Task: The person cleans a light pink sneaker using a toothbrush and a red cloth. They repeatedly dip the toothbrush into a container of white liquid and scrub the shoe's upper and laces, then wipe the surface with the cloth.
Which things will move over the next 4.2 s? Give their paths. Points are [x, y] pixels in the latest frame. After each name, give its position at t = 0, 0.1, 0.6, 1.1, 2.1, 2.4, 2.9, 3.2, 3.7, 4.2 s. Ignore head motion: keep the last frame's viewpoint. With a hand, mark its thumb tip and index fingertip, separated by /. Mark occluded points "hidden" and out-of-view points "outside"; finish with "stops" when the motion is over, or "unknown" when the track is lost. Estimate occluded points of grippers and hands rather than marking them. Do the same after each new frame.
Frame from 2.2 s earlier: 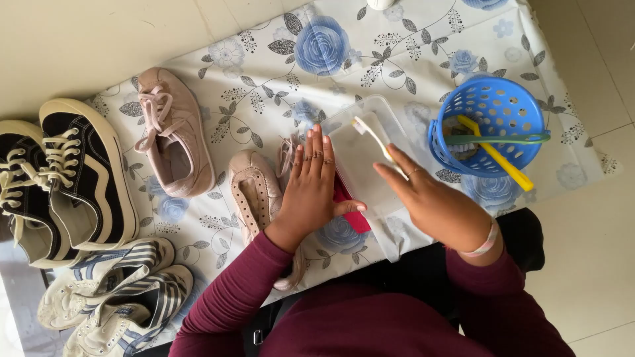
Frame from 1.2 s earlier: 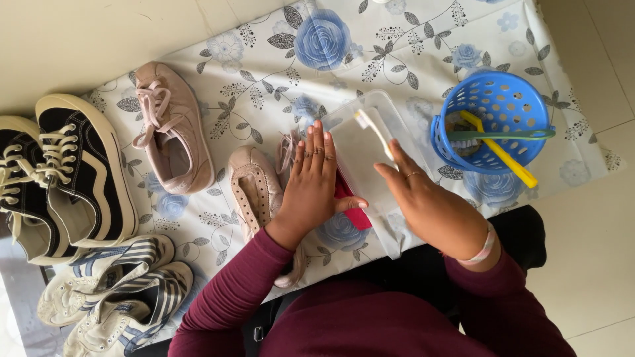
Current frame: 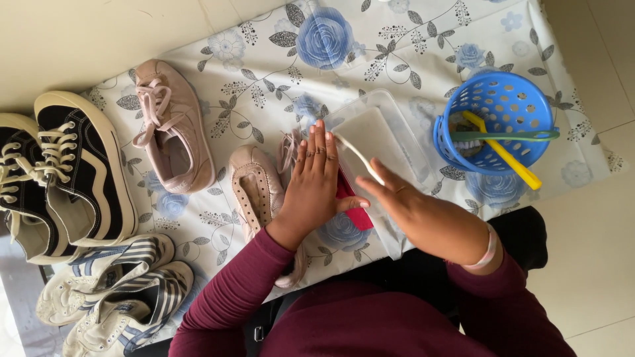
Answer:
white and yellow toothbrush: [375, 175] [388, 156] [386, 161] [378, 150] [291, 198] [286, 186] [284, 189] [289, 178] [273, 181] [254, 173]
light pink sneaker without laces: [262, 204] [262, 204] [262, 204] [262, 204] [271, 220] [267, 223] [265, 222] [265, 223] [270, 216] [275, 215]
left hand: [371, 211]/[329, 134] [371, 211]/[329, 135] [371, 211]/[330, 133] [360, 190]/[318, 129] [265, 215]/[268, 192] [274, 217]/[270, 193] [270, 215]/[267, 192] [276, 233]/[270, 196] [272, 226]/[274, 198] [279, 216]/[281, 195]
right hand: [415, 210]/[363, 178] [421, 194]/[373, 158] [418, 193]/[372, 164] [418, 177]/[374, 158] [327, 210]/[283, 195] [319, 204]/[278, 183] [328, 204]/[281, 185] [330, 193]/[282, 174] [320, 190]/[269, 179] [278, 185]/[246, 171]

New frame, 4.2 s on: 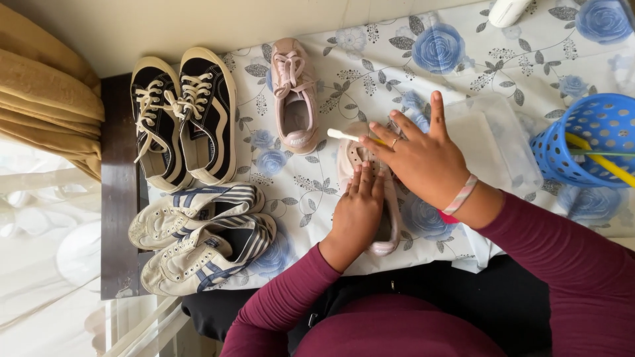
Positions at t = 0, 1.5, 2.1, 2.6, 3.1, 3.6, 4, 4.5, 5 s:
white and yellow toothbrush: [373, 142] [394, 162] [400, 154] [407, 148] [407, 147] [397, 152] stops
left hand: [373, 192]/[381, 172] [335, 147]/[336, 146] [349, 154]/[344, 161] [397, 204]/[398, 200] [391, 191]/[401, 191] [388, 190]/[388, 192] [391, 194]/[394, 189] [386, 189]/[391, 186] [386, 191]/[393, 186]
right hand: [393, 156]/[366, 139] [435, 173]/[396, 159] [442, 169]/[402, 151] [441, 164]/[409, 145] [439, 164]/[409, 142] [434, 165]/[403, 147] [437, 164]/[398, 140] [432, 172]/[390, 146] [440, 168]/[398, 146]

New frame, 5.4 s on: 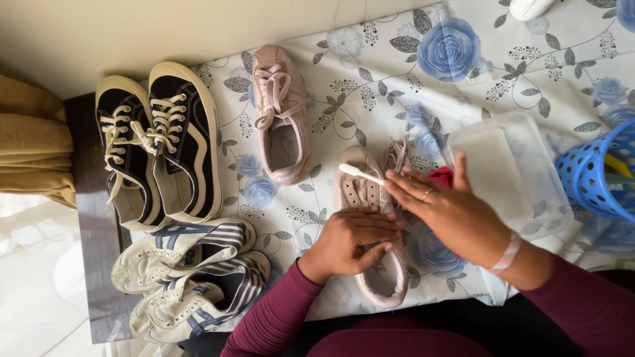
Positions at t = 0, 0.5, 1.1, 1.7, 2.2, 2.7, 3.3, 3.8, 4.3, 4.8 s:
white and yellow toothbrush: [385, 183] [399, 173] [389, 181] [404, 172] [400, 183] [402, 184] [395, 186] [394, 188] [399, 178] [386, 189]
left hand: [392, 245]/[399, 237] [392, 246]/[399, 237] [391, 246]/[400, 237] [393, 245]/[400, 237] [391, 245]/[399, 237] [391, 244]/[400, 236] [392, 248]/[400, 240] [392, 247]/[401, 239] [393, 250]/[398, 226] [404, 270]/[409, 230]
right hand: [443, 200]/[387, 185] [447, 193]/[402, 172] [441, 196]/[391, 181] [451, 198]/[405, 173] [447, 199]/[402, 181] [462, 202]/[408, 182] [450, 201]/[396, 186] [451, 203]/[396, 188] [449, 198]/[401, 178] [429, 208]/[386, 192]

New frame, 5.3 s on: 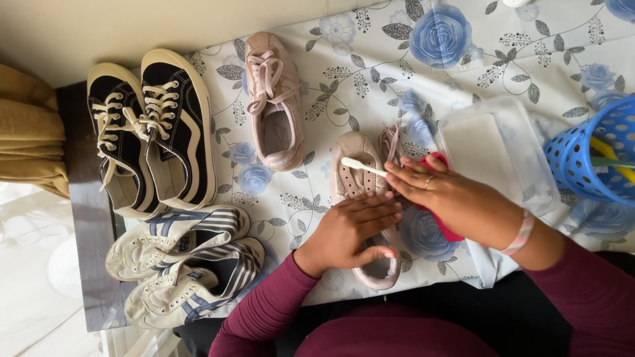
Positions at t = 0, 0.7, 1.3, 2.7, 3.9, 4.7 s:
white and yellow toothbrush: [387, 176] [383, 174] [392, 165] [494, 161] [501, 180] [501, 180]
red cloth: [429, 198] [429, 198] [429, 198] [429, 198] [389, 177] [365, 174]
light pink sneaker without laces: [365, 210] [366, 209] [365, 210] [385, 212] [364, 209] [359, 212]
left hand: [393, 253]/[401, 217] [398, 256]/[399, 220] [392, 249]/[401, 219] [438, 239]/[437, 207] [395, 234]/[394, 224] [394, 230]/[394, 224]
right hand: [437, 191]/[387, 178] [427, 191]/[384, 175] [436, 184]/[392, 168] [492, 200]/[479, 166] [347, 162]/[350, 161] [365, 157]/[368, 159]

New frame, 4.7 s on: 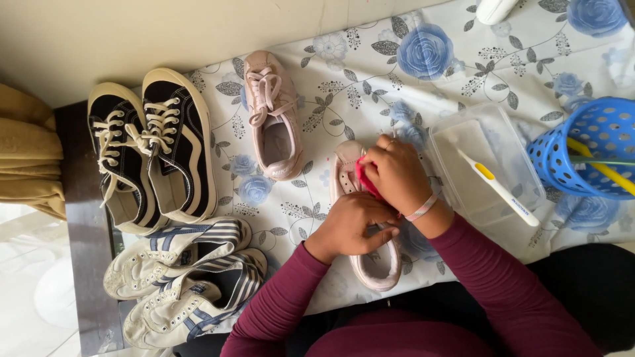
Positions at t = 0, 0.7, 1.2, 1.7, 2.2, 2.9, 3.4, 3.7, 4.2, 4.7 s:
white and yellow toothbrush: [492, 180] [492, 180] [492, 180] [479, 159] [486, 170] [489, 190] [478, 195] [480, 196] [488, 192] [492, 185]
red cloth: [367, 178] [390, 196] [397, 194] [412, 207] stops
light pink sneaker without laces: [364, 214] [369, 215] [376, 214] [384, 206] stops
clear plastic container: [484, 165] [484, 165] [484, 165] [484, 165] [484, 165] [482, 185] [481, 178] stops
left hand: [399, 231]/[397, 226] [401, 230]/[398, 226] [413, 225]/[406, 222] [464, 230]/[473, 191] [458, 210]/[458, 212] [485, 256]/[465, 221] [495, 247]/[460, 186] [476, 251]/[444, 174] stops
right hand: [365, 163]/[368, 165] [388, 180]/[392, 185] [411, 214]/[399, 197] [490, 192]/[471, 169] [506, 192]/[502, 182] [517, 209]/[514, 205] [502, 223]/[496, 213] [506, 229]/[494, 210] [517, 220]/[500, 198] [515, 217]/[501, 185]

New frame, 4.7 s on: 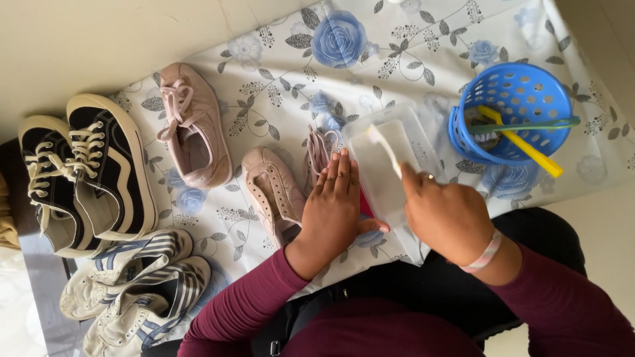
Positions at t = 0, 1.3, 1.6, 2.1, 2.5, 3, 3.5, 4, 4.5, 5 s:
white and yellow toothbrush: [398, 169] [375, 172] [343, 180] [333, 200] [319, 201] [317, 199] [322, 195] [315, 212] [319, 201] [320, 207]
light pink sneaker without laces: [277, 202] [277, 202] [277, 202] [272, 215] [274, 211] [277, 210] [277, 210] stops
left hand: [389, 233]/[352, 163] [312, 215]/[273, 155] [310, 220]/[277, 160] [301, 235]/[275, 156] [310, 227]/[269, 160] [307, 227]/[271, 169] [306, 229]/[274, 173] [303, 222]/[275, 171] [306, 222]/[271, 170] [309, 224]/[272, 169]
right hand: [419, 198]/[402, 168] [400, 189]/[381, 168] [362, 196]/[352, 174] [354, 215]/[333, 186] [350, 215]/[315, 193] [370, 192]/[313, 196] [376, 193]/[317, 192] [369, 205]/[312, 209] [374, 197]/[315, 199] [377, 198]/[319, 206]

